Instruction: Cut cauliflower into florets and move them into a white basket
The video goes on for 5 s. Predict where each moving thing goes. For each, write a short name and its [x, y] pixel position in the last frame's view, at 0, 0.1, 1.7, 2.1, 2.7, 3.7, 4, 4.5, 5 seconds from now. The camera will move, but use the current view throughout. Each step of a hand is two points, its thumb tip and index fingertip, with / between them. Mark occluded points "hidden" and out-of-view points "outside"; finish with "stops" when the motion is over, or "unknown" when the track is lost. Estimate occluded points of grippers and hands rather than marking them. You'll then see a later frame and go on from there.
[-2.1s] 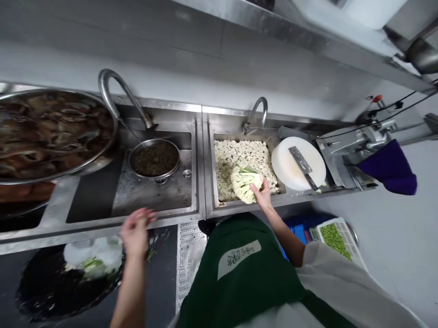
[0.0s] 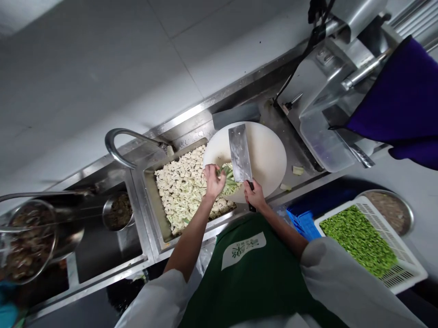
cauliflower head: [227, 179] [227, 179] [225, 177] [229, 175] [226, 175] [227, 166] [224, 167] [230, 165] [226, 166]
steel cleaver with black handle: [241, 158] [240, 159] [243, 159] [255, 150] [235, 158] [241, 164] [234, 155] [249, 153] [239, 161]
right hand: [241, 181]/[245, 186] [239, 181]/[243, 186] [240, 180]/[242, 186] [248, 172]/[247, 179] [235, 179]/[237, 186] [238, 184]/[239, 191] [229, 176]/[229, 182] [246, 180]/[246, 186] [236, 185]/[237, 190]

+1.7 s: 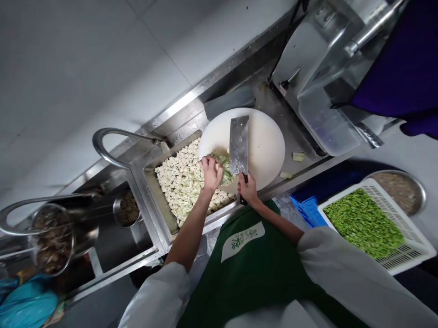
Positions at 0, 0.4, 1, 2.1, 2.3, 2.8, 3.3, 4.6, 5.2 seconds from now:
cauliflower head: [222, 169] [225, 166] [222, 166] [222, 157] [220, 159] [225, 156] [221, 157] [212, 171] [212, 171]
steel cleaver with black handle: [239, 149] [251, 137] [231, 148] [238, 154] [229, 145] [245, 141] [235, 150] [211, 143] [212, 140]
left hand: [220, 162]/[219, 162] [218, 160]/[213, 160] [216, 159]/[212, 156] [220, 156]/[216, 157] [221, 156]/[213, 154] [222, 158]/[215, 154] [217, 159]/[211, 158] [212, 173]/[207, 166] [216, 178]/[207, 173]
right hand: [236, 171]/[240, 177] [243, 162]/[244, 169] [231, 171]/[234, 177] [234, 176]/[237, 183] [225, 168]/[226, 174] [242, 170]/[243, 176] [233, 176]/[235, 181] [224, 172]/[228, 172] [224, 164]/[230, 163]

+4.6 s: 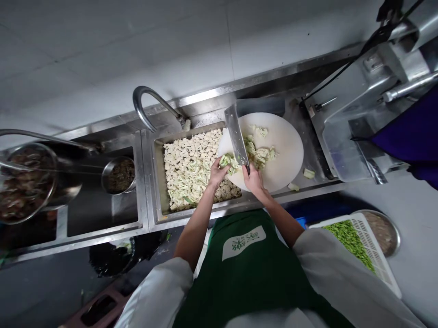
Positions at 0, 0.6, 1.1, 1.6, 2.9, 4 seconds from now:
cauliflower head: [230, 163] [230, 164] [181, 197] hidden hidden hidden
steel cleaver with black handle: [237, 138] [236, 136] [236, 139] [245, 164] [233, 148] [223, 145]
left hand: [231, 165]/[226, 158] [231, 171]/[224, 164] [184, 204]/[180, 202] unknown
right hand: [242, 167]/[245, 168] [244, 160]/[248, 161] [247, 168]/[252, 170] [261, 188]/[266, 187] [244, 169]/[246, 169] [237, 166]/[239, 168]

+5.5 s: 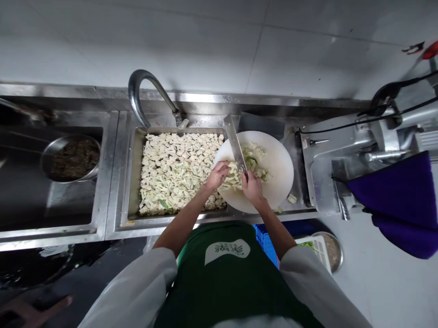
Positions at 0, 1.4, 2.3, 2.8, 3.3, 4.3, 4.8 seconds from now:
steel cleaver with black handle: [235, 144] [252, 138] [241, 131] [267, 127] [280, 140] [279, 140] [284, 142]
left hand: [228, 170]/[232, 171] [230, 159]/[231, 156] [241, 157]/[242, 158] [247, 156]/[247, 157] [260, 158]/[268, 158] [259, 157]/[261, 155] [260, 174]/[260, 175]
right hand: [243, 174]/[242, 175] [254, 164]/[254, 166] [251, 156]/[251, 156] [271, 156]/[270, 158] [282, 167]/[281, 169] [276, 167]/[274, 168] [280, 171]/[277, 173]

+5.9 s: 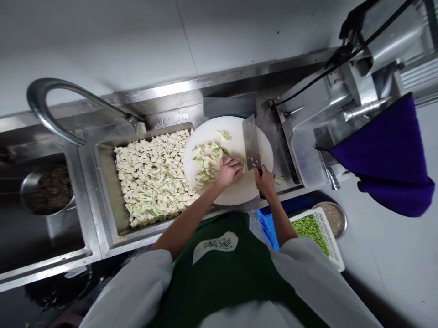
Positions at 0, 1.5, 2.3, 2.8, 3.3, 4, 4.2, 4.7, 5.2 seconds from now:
steel cleaver with black handle: [252, 145] [249, 137] [232, 148] [234, 132] [210, 132] [222, 125] [233, 147] [243, 192] [242, 192]
left hand: [240, 167]/[242, 169] [235, 168]/[232, 166] [232, 166]/[233, 166] [224, 162]/[223, 161] [215, 160]/[219, 160] [212, 169]/[214, 170] [216, 186]/[219, 187] [223, 187]/[223, 186] [223, 189]/[224, 191]
right hand: [255, 169]/[255, 172] [250, 164]/[250, 166] [243, 178]/[244, 180] [239, 162]/[239, 164] [223, 163]/[226, 165] [233, 161]/[234, 164] [242, 181]/[242, 185] [259, 220]/[259, 224] [258, 217]/[259, 219]

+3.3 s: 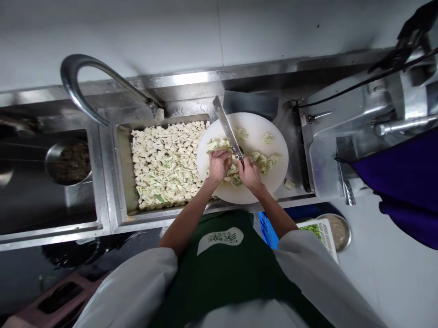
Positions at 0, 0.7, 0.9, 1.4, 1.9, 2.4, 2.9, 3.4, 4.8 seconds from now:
steel cleaver with black handle: [227, 128] [241, 123] [250, 147] [252, 194] [251, 193] [253, 200] [256, 202] [247, 200] [267, 188]
left hand: [228, 158]/[232, 158] [225, 167]/[226, 168] [227, 184]/[229, 185] [232, 186]/[232, 185] [233, 188]/[233, 190] [234, 189]/[235, 188] [228, 187]/[229, 184] [224, 188]/[224, 187] [225, 159]/[217, 142]
right hand: [237, 161]/[239, 164] [248, 162]/[248, 164] [253, 183]/[253, 187] [265, 224]/[264, 228] [264, 221]/[265, 223] [267, 232]/[266, 236] [269, 233]/[269, 237] [264, 234]/[264, 237] [276, 220]/[275, 223]

